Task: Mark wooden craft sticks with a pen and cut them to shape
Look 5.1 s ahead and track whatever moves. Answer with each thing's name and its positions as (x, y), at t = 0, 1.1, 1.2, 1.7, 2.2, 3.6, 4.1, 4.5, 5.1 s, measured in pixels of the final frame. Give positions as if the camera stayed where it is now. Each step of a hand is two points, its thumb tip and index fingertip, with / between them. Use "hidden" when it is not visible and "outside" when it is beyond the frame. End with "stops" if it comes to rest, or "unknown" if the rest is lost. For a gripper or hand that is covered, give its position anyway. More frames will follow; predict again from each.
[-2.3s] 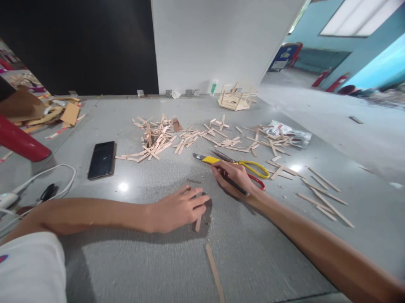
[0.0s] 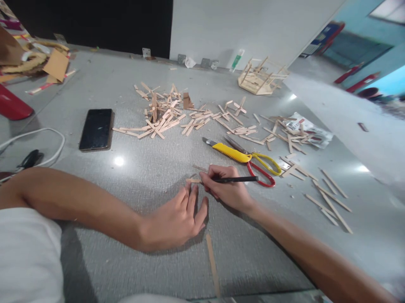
black pen: (230, 179) (244, 177) (236, 180) (233, 179) (233, 178) (247, 168) (254, 170) (236, 178) (237, 181)
left hand: (204, 222)/(204, 196) (203, 220)/(203, 199) (205, 221)/(203, 196) (204, 222)/(204, 196) (203, 222)/(203, 196) (205, 224)/(203, 197) (199, 222)/(204, 206) (205, 223)/(203, 196) (205, 222)/(203, 195)
right hand: (197, 173)/(211, 188) (204, 170)/(219, 185) (200, 174)/(214, 188) (197, 174)/(211, 187) (197, 173)/(213, 189) (208, 163)/(222, 180) (212, 162)/(227, 179) (200, 175)/(215, 187) (199, 176)/(217, 190)

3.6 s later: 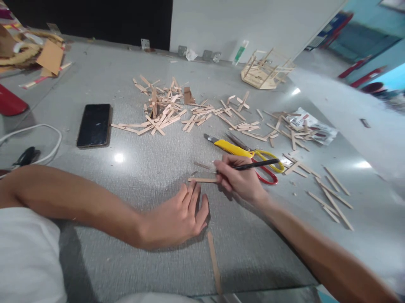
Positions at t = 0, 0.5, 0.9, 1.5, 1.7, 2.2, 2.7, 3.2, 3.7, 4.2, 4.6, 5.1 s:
black pen: (251, 166) (258, 168) (239, 176) (239, 179) (241, 178) (241, 175) (240, 174) (238, 173) (238, 174) stops
left hand: (207, 222)/(205, 195) (201, 220)/(205, 204) (206, 221)/(204, 193) stops
right hand: (210, 160)/(224, 177) (214, 159)/(229, 176) (201, 172)/(217, 185) (201, 173)/(219, 187) (204, 173)/(221, 187) (204, 171)/(219, 185) (202, 172)/(220, 186) (201, 171)/(215, 184) (202, 171)/(220, 185) (200, 170)/(215, 184) (201, 171)/(218, 187) (200, 170)/(215, 185)

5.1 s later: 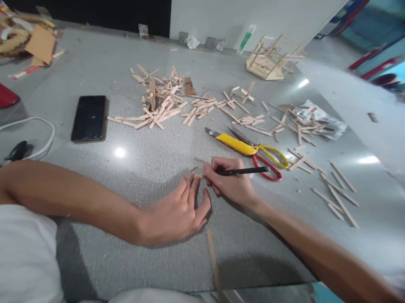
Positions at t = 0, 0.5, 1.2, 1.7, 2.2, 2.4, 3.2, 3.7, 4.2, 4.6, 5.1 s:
black pen: (238, 172) (236, 171) (238, 169) (235, 170) (244, 165) (278, 160) (275, 130) (255, 126) stops
yellow utility knife: (232, 142) (232, 142) (232, 142) (232, 142) (232, 142) (232, 142) (232, 142) (232, 142) (257, 138) (266, 138) (287, 145)
left hand: (206, 217)/(206, 189) (207, 218)/(205, 189) (207, 216)/(205, 189) (206, 217)/(205, 189) (205, 216)/(204, 190) (200, 213)/(204, 193) (191, 166)/(185, 172) (197, 189)/(189, 189) (196, 172)/(197, 176) (197, 164)/(194, 167) (181, 173)/(192, 165)
right hand: (200, 166)/(215, 181) (200, 166)/(215, 181) (198, 166)/(214, 180) (198, 168)/(215, 182) (203, 161)/(221, 177) (226, 145)/(241, 164) (281, 127)/(275, 113) (226, 148)/(219, 140) (246, 138)/(237, 128) (247, 144)/(247, 134) (247, 144)/(269, 137)

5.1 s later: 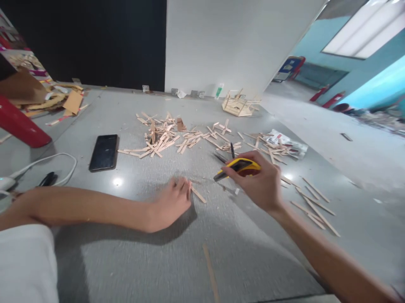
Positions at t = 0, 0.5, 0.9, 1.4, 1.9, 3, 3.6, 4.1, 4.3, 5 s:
yellow utility knife: (240, 167) (248, 174) (234, 198) (232, 200) (230, 199) (233, 204) (230, 201) stops
left hand: (179, 195)/(188, 187) (183, 202)/(190, 189) (185, 204)/(192, 190) (186, 203)/(194, 189) (187, 204)/(194, 192) (184, 202)/(194, 191) (186, 205)/(193, 192) stops
right hand: (224, 167)/(239, 162) (215, 172)/(219, 180) (204, 190)/(207, 196) (203, 192)/(208, 199) (200, 190)/(207, 202) (203, 193)/(211, 207) (200, 189)/(208, 203) stops

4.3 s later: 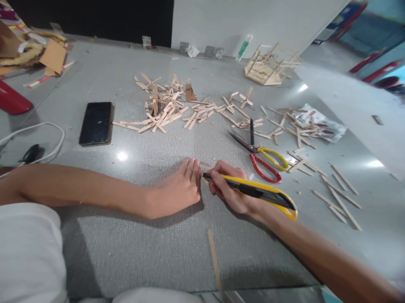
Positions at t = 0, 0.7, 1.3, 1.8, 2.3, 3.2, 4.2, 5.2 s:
yellow utility knife: (252, 189) (251, 188) (249, 197) (255, 191) (251, 189) (253, 191) (244, 206) (250, 213)
wooden craft stick: (204, 178) (204, 178) (205, 178) (205, 178) (204, 177) (204, 176) (207, 164) (245, 152)
left hand: (190, 184)/(199, 171) (191, 185)/(200, 172) (190, 183)/(199, 171) (191, 185)/(199, 173) (191, 185)/(198, 172) (189, 182)/(199, 172) (210, 164)/(202, 170) (250, 146)/(216, 153)
right hand: (209, 171)/(216, 186) (209, 170)/(215, 186) (206, 178)/(216, 188) (211, 172)/(217, 185) (208, 172)/(216, 185) (209, 176)/(221, 188) (214, 180)/(209, 175) (225, 179)/(220, 175)

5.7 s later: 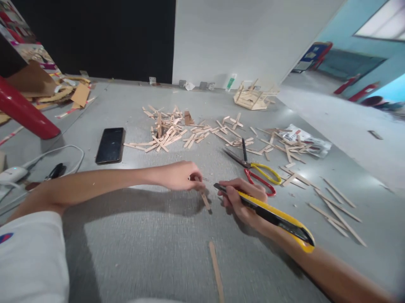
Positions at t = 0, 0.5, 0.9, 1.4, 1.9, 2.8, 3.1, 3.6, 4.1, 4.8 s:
yellow utility knife: (265, 211) (248, 207) (246, 208) (246, 219) (250, 213) (244, 217) (245, 219) (234, 227) hidden hidden
wooden craft stick: (204, 196) (202, 191) (203, 192) (202, 192) (203, 192) (202, 192) (202, 192) (224, 189) (234, 212) (209, 193)
left hand: (208, 189)/(194, 192) (205, 186)/(193, 190) (208, 187)/(191, 189) (206, 188)/(191, 190) (206, 189)/(191, 189) (204, 188)/(191, 188) (205, 189)/(191, 189) (206, 192)/(211, 194) (219, 222)/(212, 222) (205, 188)/(199, 197)
right hand: (225, 186)/(220, 190) (209, 187)/(210, 197) (207, 189)/(208, 197) (209, 196)/(208, 202) (210, 193)/(208, 196) (208, 195)/(211, 203) (208, 196)/(207, 204) (215, 203)/(216, 212) (217, 216)/(217, 229) unknown

